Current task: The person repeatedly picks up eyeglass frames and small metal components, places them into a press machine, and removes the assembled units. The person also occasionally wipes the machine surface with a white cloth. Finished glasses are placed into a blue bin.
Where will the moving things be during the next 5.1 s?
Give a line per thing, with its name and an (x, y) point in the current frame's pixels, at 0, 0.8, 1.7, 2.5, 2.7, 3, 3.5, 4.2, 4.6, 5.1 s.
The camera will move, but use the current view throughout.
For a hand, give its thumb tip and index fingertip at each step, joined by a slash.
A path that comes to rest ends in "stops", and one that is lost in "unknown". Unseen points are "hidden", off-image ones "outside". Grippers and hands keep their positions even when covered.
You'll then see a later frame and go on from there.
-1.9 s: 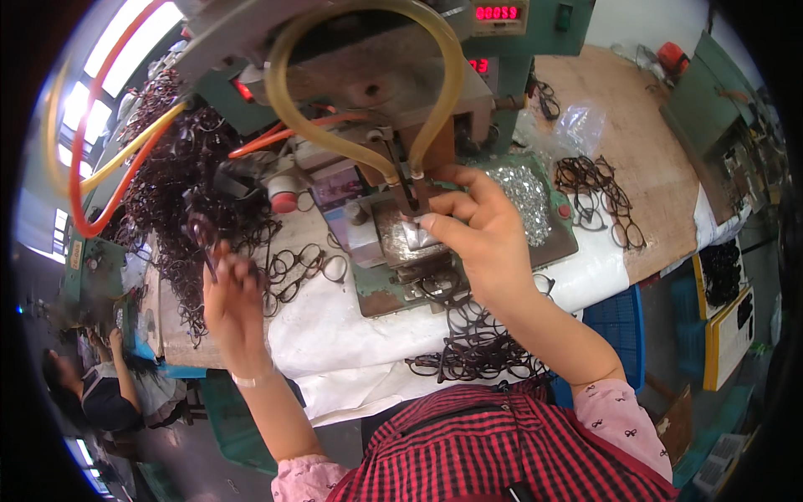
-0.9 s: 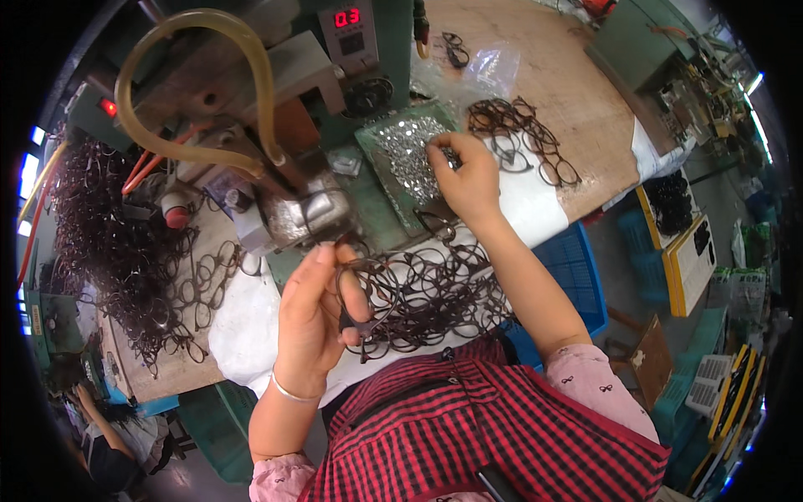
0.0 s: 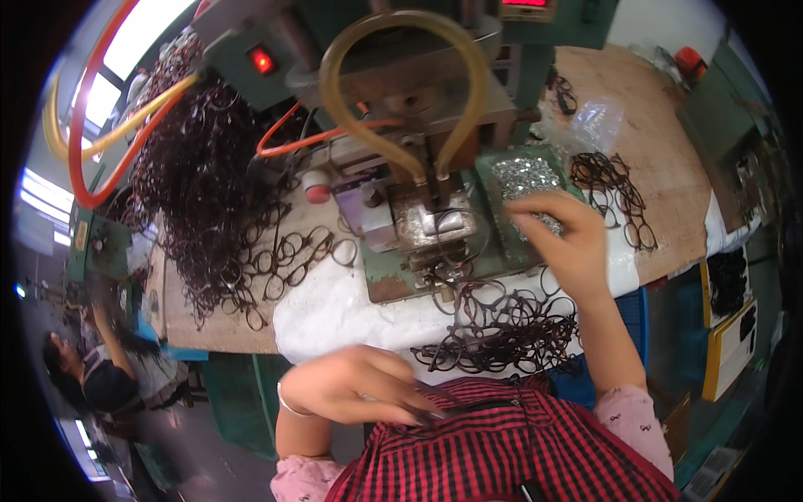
dark eyeglass frame: hidden hidden hidden hidden hidden hidden hidden (493, 274) (447, 365) (451, 368)
blue plastic bin: (615, 339) (615, 339) (615, 339) (590, 347) (594, 348) (593, 347) (599, 338) (599, 343) (594, 340) (632, 344)
left hand: (405, 424)/(420, 409) (296, 317)/(311, 305) (427, 400)/(430, 397) (468, 347)/(466, 340) (476, 383)/(471, 379) (481, 343)/(477, 339) (490, 314)/(488, 303) (496, 280)/(493, 277) (442, 385)/(446, 375) (449, 378)/(451, 367)
right hand: (521, 221)/(516, 207) (473, 245)/(475, 193) (586, 333)/(588, 330) (520, 365)/(524, 365) (518, 364)/(524, 363) (515, 366)/(524, 365) (550, 367)/(553, 365) (523, 363)/(527, 355) (518, 369)/(519, 363) (566, 323)/(557, 300)

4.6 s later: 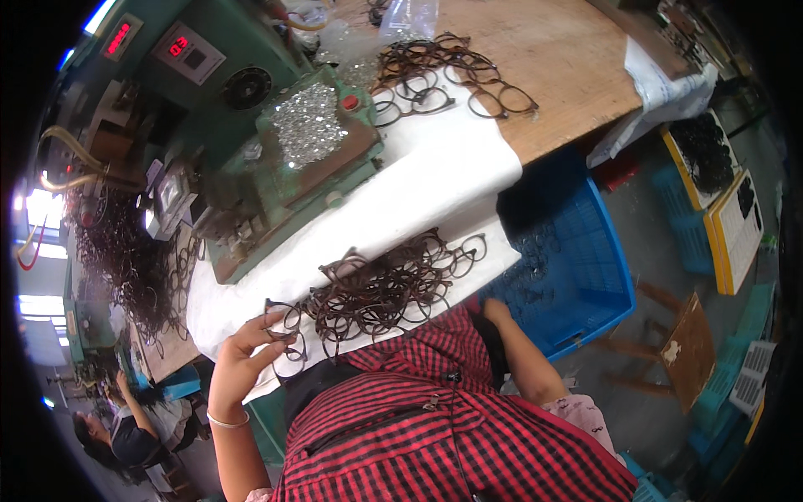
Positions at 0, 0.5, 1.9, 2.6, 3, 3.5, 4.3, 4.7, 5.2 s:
dark eyeglass frame: (286, 329) (290, 331) (293, 335) (296, 331) (297, 328) (290, 327) (247, 335) (192, 278) (196, 239)
left hand: (285, 350)/(290, 340) (291, 342)/(293, 330) (290, 342)/(290, 333) (297, 344)/(294, 340) (297, 338)/(295, 332) (287, 336)/(285, 331) (250, 336)/(260, 331) (184, 258)/(219, 259) (194, 219)/(222, 222)
right hand: (478, 313)/(480, 306) (402, 250)/(372, 225) (397, 224)/(352, 204) (395, 172)/(392, 151) (396, 149)/(391, 132) (414, 141)/(417, 133) (425, 134)/(430, 122) (335, 158)/(333, 139) (324, 109)/(322, 104)

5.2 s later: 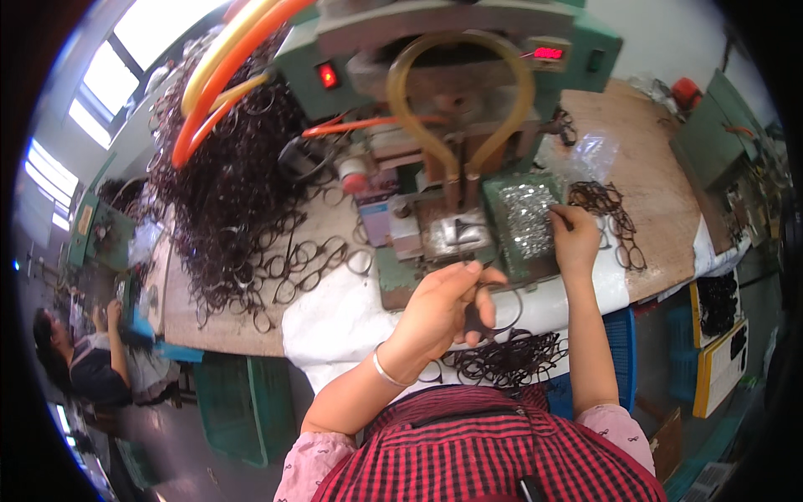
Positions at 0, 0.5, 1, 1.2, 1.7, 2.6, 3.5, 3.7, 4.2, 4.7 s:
dark eyeglass frame: hidden (306, 258) (306, 258) (293, 244) (344, 184) (350, 250) (419, 263) (490, 275) (490, 291) (479, 301)
left hand: (472, 259)/(501, 278) (367, 305)/(376, 300) (323, 265)/(322, 255) (287, 254)/(284, 252) (334, 205)/(318, 189) (334, 266)/(319, 250) (415, 283)/(410, 278) (470, 293)/(473, 295) (488, 301)/(496, 286) (456, 338)/(445, 341)
right hand: (555, 216)/(556, 211) (539, 231)/(543, 226) (543, 236)/(543, 228) (530, 253)/(529, 243) (455, 228)/(468, 175) (476, 224)/(484, 216) (501, 236)/(505, 204) (537, 230)/(543, 220) (567, 210)/(563, 204) (548, 206)/(547, 200)

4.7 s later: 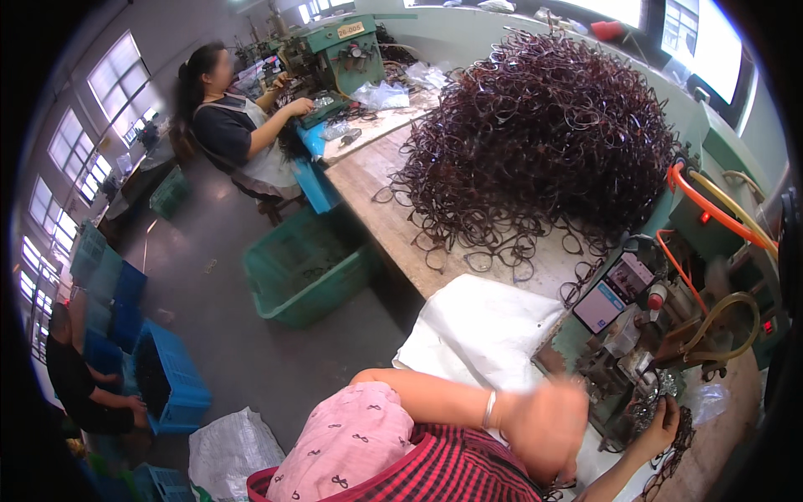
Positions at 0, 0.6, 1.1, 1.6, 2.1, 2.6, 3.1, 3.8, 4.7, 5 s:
dark eyeglass frame: hidden hidden hidden (683, 265) (615, 417) (628, 411) (622, 414) (622, 414) hidden hidden
dark eyeglass frame: hidden hidden hidden hidden hidden (533, 266) (533, 266) (552, 272) (628, 410) (628, 415)
left hand: (573, 430)/(567, 425) (600, 317)/(595, 315) (635, 364)/(626, 352) (673, 283)/(675, 272) (616, 407)/(611, 419) (631, 392)/(623, 413) (529, 290)/(528, 285) (562, 267)/(556, 277) (632, 393)/(623, 422) (631, 392)/(623, 420)
right hand: (665, 404)/(667, 399) (684, 371)/(693, 366) (686, 383)/(690, 369) (647, 364)/(670, 353) (640, 437)/(658, 430) (657, 413)/(661, 412) (659, 417)/(665, 411) (656, 394)/(662, 382) (647, 412)/(655, 409) (658, 409)/(662, 409)

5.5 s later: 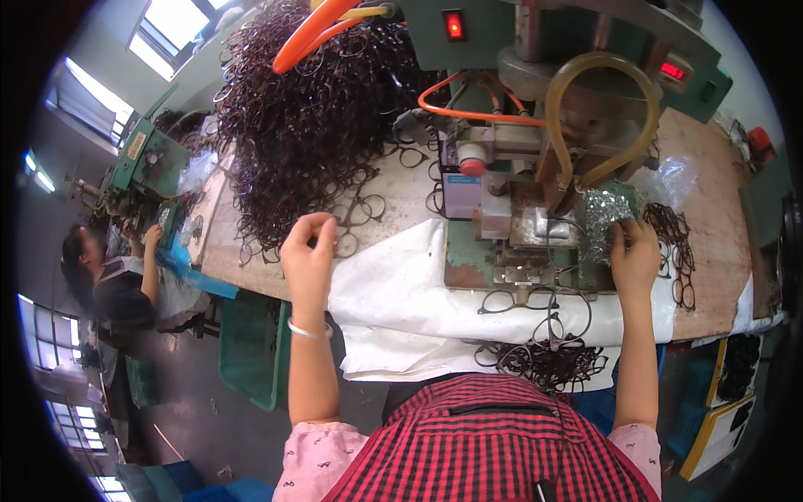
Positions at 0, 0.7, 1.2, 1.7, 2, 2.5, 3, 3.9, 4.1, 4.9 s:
dark eyeglass frame: hidden (360, 188) (428, 142) (556, 276) (560, 280) (555, 278) (555, 278) hidden hidden hidden
dark eyeglass frame: hidden hidden hidden (361, 231) (361, 231) (355, 220) (391, 205) (549, 276) (557, 279) (551, 277)
left hand: (333, 222)/(332, 217) (369, 202)/(368, 192) (424, 160)/(417, 136) (539, 292)/(549, 294) (539, 297)/(550, 295) (346, 229)/(344, 226) (396, 196)/(391, 197) (549, 258)/(570, 286) (553, 254)/(575, 280) (362, 185)/(360, 183)
right hand: (620, 228)/(623, 228) (583, 220)/(585, 200) (545, 224)/(571, 172) (612, 234)/(619, 228) (622, 226)/(622, 219) (608, 226)/(609, 216) (573, 214)/(585, 187) (607, 240)/(614, 232) (623, 231)/(625, 227) (610, 241)/(612, 233)

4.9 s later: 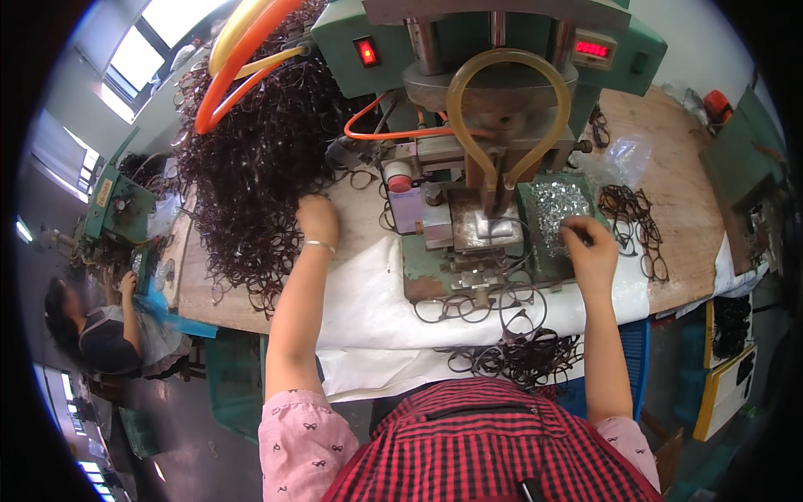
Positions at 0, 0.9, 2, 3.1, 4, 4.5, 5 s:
tangled brown eyeglass frames: hidden (364, 223) (368, 152) (514, 290) (509, 289) (380, 362) (317, 230)
left hand: (325, 209)/(323, 207) (346, 212)/(349, 205) (349, 162)/(349, 160) (477, 319)/(475, 284) (515, 310)/(504, 273) (412, 370)/(429, 359) (375, 218)/(388, 182)
right hand: (569, 233)/(571, 226) (499, 213)/(511, 176) (490, 219)/(496, 213) (589, 235)/(592, 228) (509, 210)/(518, 179) (498, 213)/(510, 170) (515, 237)/(523, 179)

